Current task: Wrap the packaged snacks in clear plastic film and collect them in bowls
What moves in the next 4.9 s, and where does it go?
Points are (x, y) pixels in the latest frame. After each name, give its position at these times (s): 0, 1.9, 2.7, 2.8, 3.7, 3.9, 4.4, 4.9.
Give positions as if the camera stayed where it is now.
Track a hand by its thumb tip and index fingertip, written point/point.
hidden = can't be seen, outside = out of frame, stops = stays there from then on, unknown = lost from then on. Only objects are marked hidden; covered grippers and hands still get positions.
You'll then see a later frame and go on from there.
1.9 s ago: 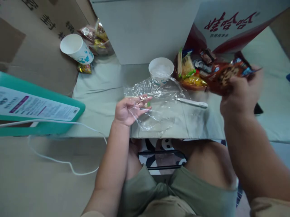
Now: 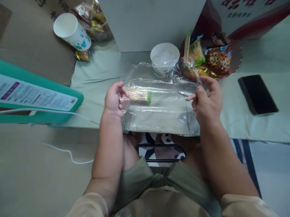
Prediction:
clear plastic film: (159, 98) (160, 99) (154, 118) (157, 111) (159, 99) (160, 103) (159, 102) (165, 106)
left hand: (123, 79)/(124, 94) (128, 87)/(122, 77) (131, 93)/(130, 77) (126, 82)/(129, 76) (151, 104)/(155, 100) (157, 105)/(152, 104) (154, 102)/(152, 98) (145, 93)/(151, 104)

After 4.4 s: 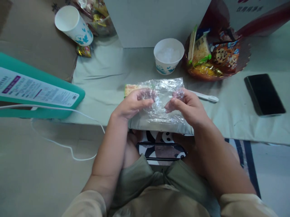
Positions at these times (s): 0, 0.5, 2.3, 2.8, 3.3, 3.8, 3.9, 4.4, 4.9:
clear plastic film: (162, 99) (167, 103) hidden hidden hidden hidden hidden hidden hidden
green-edged cracker packet: (136, 91) (136, 91) (136, 91) (139, 92) (153, 91) (154, 96) (156, 96) (145, 87) (158, 95)
clear plastic film: (136, 91) (136, 91) (136, 91) (139, 92) (153, 91) (154, 98) (156, 99) (145, 87) (158, 95)
white utility knife: (204, 96) (204, 96) (204, 96) (193, 94) (185, 92) (167, 94) (165, 96) (174, 108) (202, 90)
left hand: (157, 100)/(155, 96) (148, 90)/(153, 101) (151, 85)/(148, 94) (136, 92)/(132, 84) (150, 95)/(145, 77) (155, 92)/(154, 85) (158, 94)/(156, 84) (140, 82)/(136, 74) (151, 93)/(150, 88)
right hand: (167, 100)/(171, 102) (184, 92)/(180, 95) unknown

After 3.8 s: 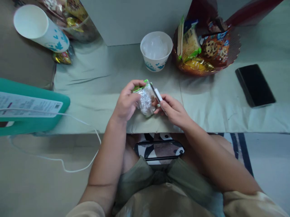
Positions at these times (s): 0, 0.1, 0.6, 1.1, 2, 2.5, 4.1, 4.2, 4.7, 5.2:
green-edged cracker packet: (145, 98) (147, 98) (135, 88) (150, 95) (158, 98) (159, 101) hidden outside (205, 27) (198, 37)
clear plastic film: (145, 100) (148, 101) (136, 88) (150, 95) (158, 98) (156, 110) (140, 103) (140, 102) (139, 96) (142, 93)
white utility knife: (158, 95) (156, 97) (167, 108) (197, 86) stops
left hand: (145, 93)/(144, 86) (150, 95)/(146, 84) (129, 83)/(124, 74) (143, 94)/(140, 89) (136, 93)/(133, 91) (140, 106)/(133, 116) (118, 87)/(117, 98) (119, 88)/(117, 98) (118, 90)/(117, 100) (116, 91)/(115, 99)
right hand: (159, 99)/(156, 101) (156, 103)/(154, 105) (169, 110)/(170, 115) (176, 103)/(169, 87) (177, 102)/(175, 94) (170, 125)/(166, 122) unknown

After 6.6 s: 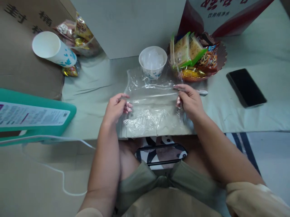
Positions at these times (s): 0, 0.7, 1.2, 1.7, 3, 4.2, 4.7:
clear plastic film: (153, 102) (152, 111) (151, 106) (151, 129) (158, 107) (154, 108) (151, 98)
left hand: (127, 102)/(128, 97) (128, 96)/(124, 102) (125, 102)/(122, 93) (138, 120)/(139, 108) (146, 106)/(151, 109) (147, 106)/(149, 101) (143, 104)/(143, 104)
right hand: (175, 90)/(173, 88) (178, 91)/(180, 97) (180, 97)/(186, 85) (156, 126)/(146, 107) (165, 101)/(168, 100) (160, 103)/(165, 103) (166, 106)/(162, 98)

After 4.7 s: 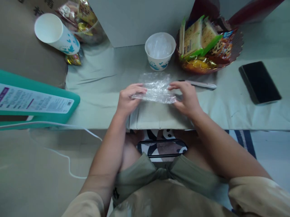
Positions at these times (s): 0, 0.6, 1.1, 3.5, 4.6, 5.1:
brown cookie packet: (224, 46) (224, 46) (224, 46) (224, 46) (224, 46) outside
green-edged cracker packet: (202, 37) (202, 37) (202, 37) (202, 37) (202, 37) outside
clear plastic film: (155, 89) (157, 95) (158, 103) hidden hidden hidden
white paper cup with blue print: (160, 51) (160, 51) (160, 51) (160, 51) (163, 41) (276, 12)
red scalloped snack bowl: (209, 48) (209, 48) (209, 48) (209, 48) (211, 44) outside
left hand: (147, 95)/(147, 96) (145, 93)/(141, 91) (151, 103)/(150, 95) (149, 87)/(149, 88) (161, 58)/(156, 56) (247, 34)/(249, 25)
right hand: (170, 98)/(166, 90) (171, 91)/(171, 80) (163, 103)/(162, 87) (143, 46)/(149, 48) (205, 70)/(211, 68) outside

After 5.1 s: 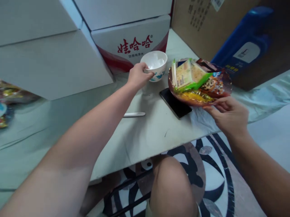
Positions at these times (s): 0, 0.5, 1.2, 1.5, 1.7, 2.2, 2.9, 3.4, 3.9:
brown cookie packet: (215, 83) (207, 74) (189, 44) (178, 34) (178, 34) hidden hidden hidden hidden
green-edged cracker packet: (191, 77) (190, 68) (178, 40) (170, 32) (170, 32) hidden hidden hidden hidden
white paper cup with blue print: (155, 65) (176, 55) (176, 55) hidden hidden hidden hidden hidden hidden
red scalloped snack bowl: (200, 83) (197, 75) (183, 49) (175, 41) stops
white paper cup with blue print: (2, 110) (2, 110) (2, 110) (2, 110) (2, 110) (2, 110) outside (56, 142) (138, 97)
clear bowl of wrapped snacks: (16, 95) (16, 95) (16, 95) (16, 95) (16, 95) (16, 95) (1, 93) (22, 123) (79, 120)
left hand: (151, 77)/(147, 72) (164, 72)/(165, 68) (171, 69)/(172, 69) (168, 69)/(171, 69) (145, 75)/(149, 77) outside/(3, 143) outside outside (79, 139)/(76, 128)
right hand: (200, 106)/(210, 104) (194, 94)/(201, 94) (179, 61)/(187, 58) unknown

